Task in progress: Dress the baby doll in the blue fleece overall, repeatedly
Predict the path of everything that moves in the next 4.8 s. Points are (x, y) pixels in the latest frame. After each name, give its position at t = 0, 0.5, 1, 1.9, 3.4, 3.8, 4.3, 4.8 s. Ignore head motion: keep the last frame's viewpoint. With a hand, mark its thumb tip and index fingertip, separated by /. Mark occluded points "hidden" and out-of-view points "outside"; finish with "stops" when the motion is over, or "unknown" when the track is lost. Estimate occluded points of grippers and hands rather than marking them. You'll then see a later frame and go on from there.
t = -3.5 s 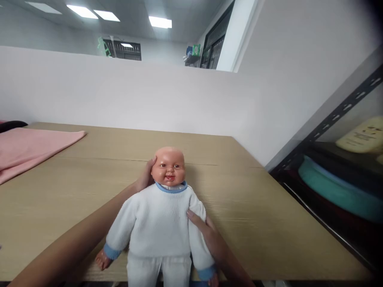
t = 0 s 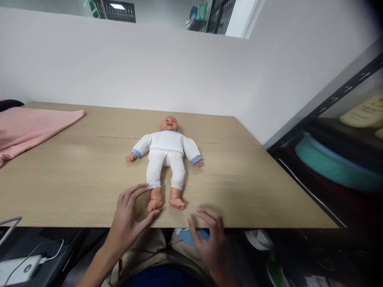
blue fleece overall: (190, 236) (193, 245) (198, 251) (178, 276) (159, 256) (162, 246) (163, 232) (159, 219)
left hand: (153, 211)/(148, 193) (182, 240)/(182, 228) (184, 245)/(183, 229) (176, 243)/(175, 233) (144, 238)/(165, 216) (133, 255)/(154, 242) (149, 214)/(149, 222) (149, 195)/(145, 191)
right hand: (194, 221)/(197, 217) (199, 257)/(192, 246) unknown

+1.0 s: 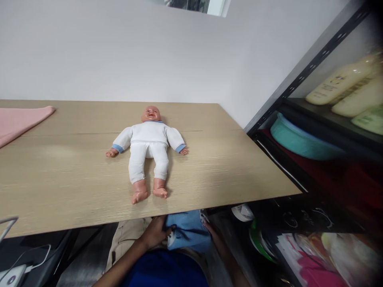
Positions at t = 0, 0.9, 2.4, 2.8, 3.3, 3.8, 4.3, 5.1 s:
blue fleece overall: (188, 231) (152, 256) (137, 241) (140, 232) (140, 219) (144, 208) (147, 207) (149, 180)
left hand: (174, 229)/(174, 215) (152, 227)/(153, 218) (123, 228)/(147, 204) (108, 246)/(137, 230) (128, 205)/(131, 212) (132, 188)/(129, 184) (132, 196)/(133, 189) (131, 175)/(136, 172)

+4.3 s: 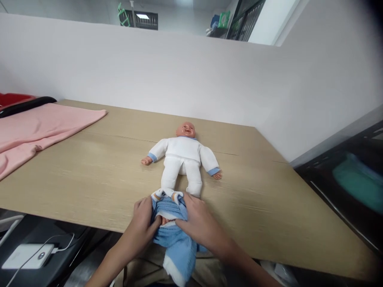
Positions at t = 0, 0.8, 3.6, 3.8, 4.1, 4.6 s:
blue fleece overall: (176, 233) (182, 203) (189, 196) (186, 196) (190, 199) (189, 211)
left hand: (159, 213)/(160, 205) (166, 192)/(167, 188) unknown
right hand: (179, 217)/(176, 205) (177, 200)/(184, 189) (205, 203)/(195, 201) (206, 202)/(198, 207) (198, 212)/(194, 199) (190, 226)/(195, 214)

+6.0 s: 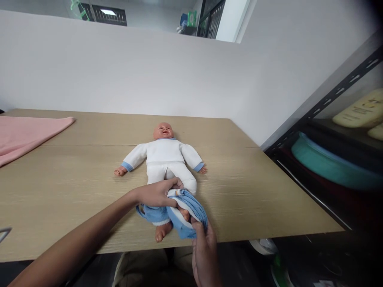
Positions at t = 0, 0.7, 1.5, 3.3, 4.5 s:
baby doll in white outfit: (166, 164) (166, 163) (165, 160) (166, 158) (167, 153)
blue fleece overall: (175, 212) (171, 198) (171, 192) (168, 180) (167, 177)
left hand: (176, 206)/(181, 193) (172, 202)/(174, 191) (158, 193)/(157, 186) (149, 163)/(148, 163) (151, 154)/(153, 154)
right hand: (192, 216)/(191, 206) (189, 199)/(190, 193) (189, 172)/(188, 175) (183, 161)/(184, 164) (182, 155)/(182, 158)

